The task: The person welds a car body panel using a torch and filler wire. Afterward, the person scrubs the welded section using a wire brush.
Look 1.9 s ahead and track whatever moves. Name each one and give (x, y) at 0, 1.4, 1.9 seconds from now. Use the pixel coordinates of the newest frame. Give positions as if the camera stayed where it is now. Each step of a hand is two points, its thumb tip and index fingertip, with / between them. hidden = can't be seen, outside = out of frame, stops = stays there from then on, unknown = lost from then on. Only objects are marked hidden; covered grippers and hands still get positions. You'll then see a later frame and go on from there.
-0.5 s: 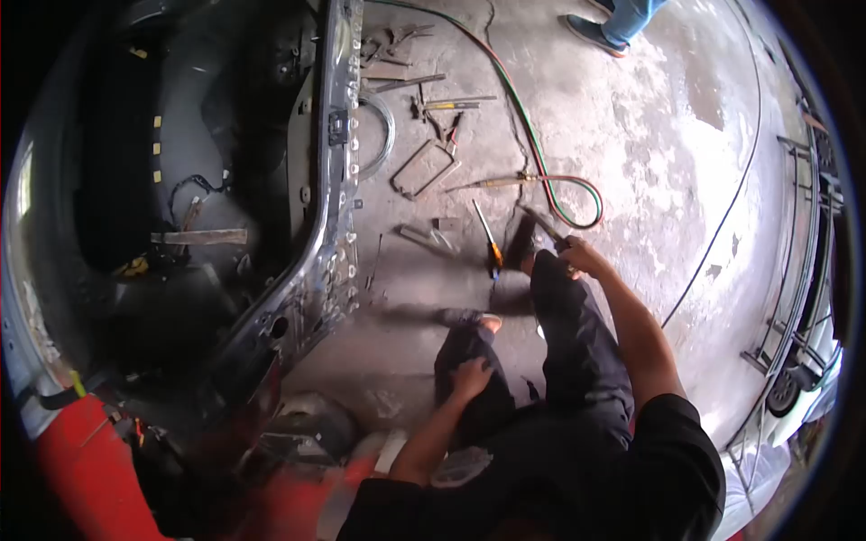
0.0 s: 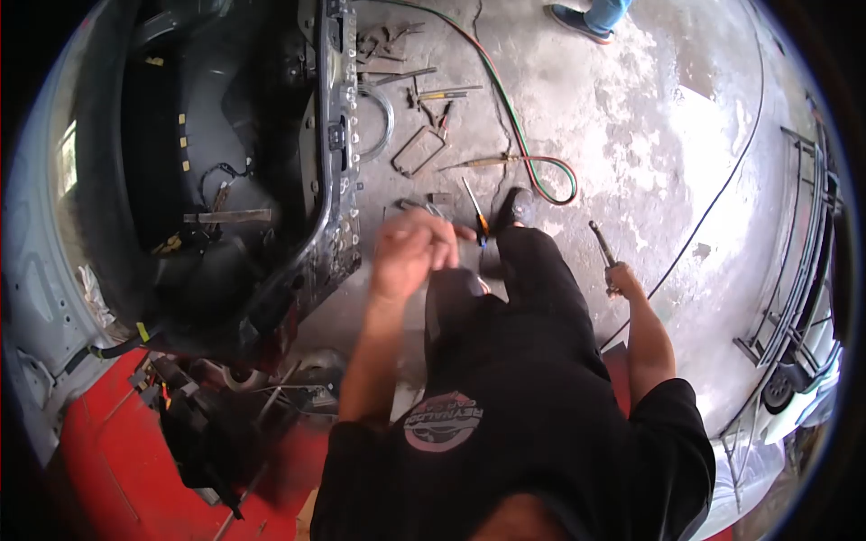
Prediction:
long-handled wire brush: (604, 249) (529, 47) (520, 26)
right hand: (604, 269)/(607, 275) (544, 71)/(545, 74) (545, 42)/(544, 44)

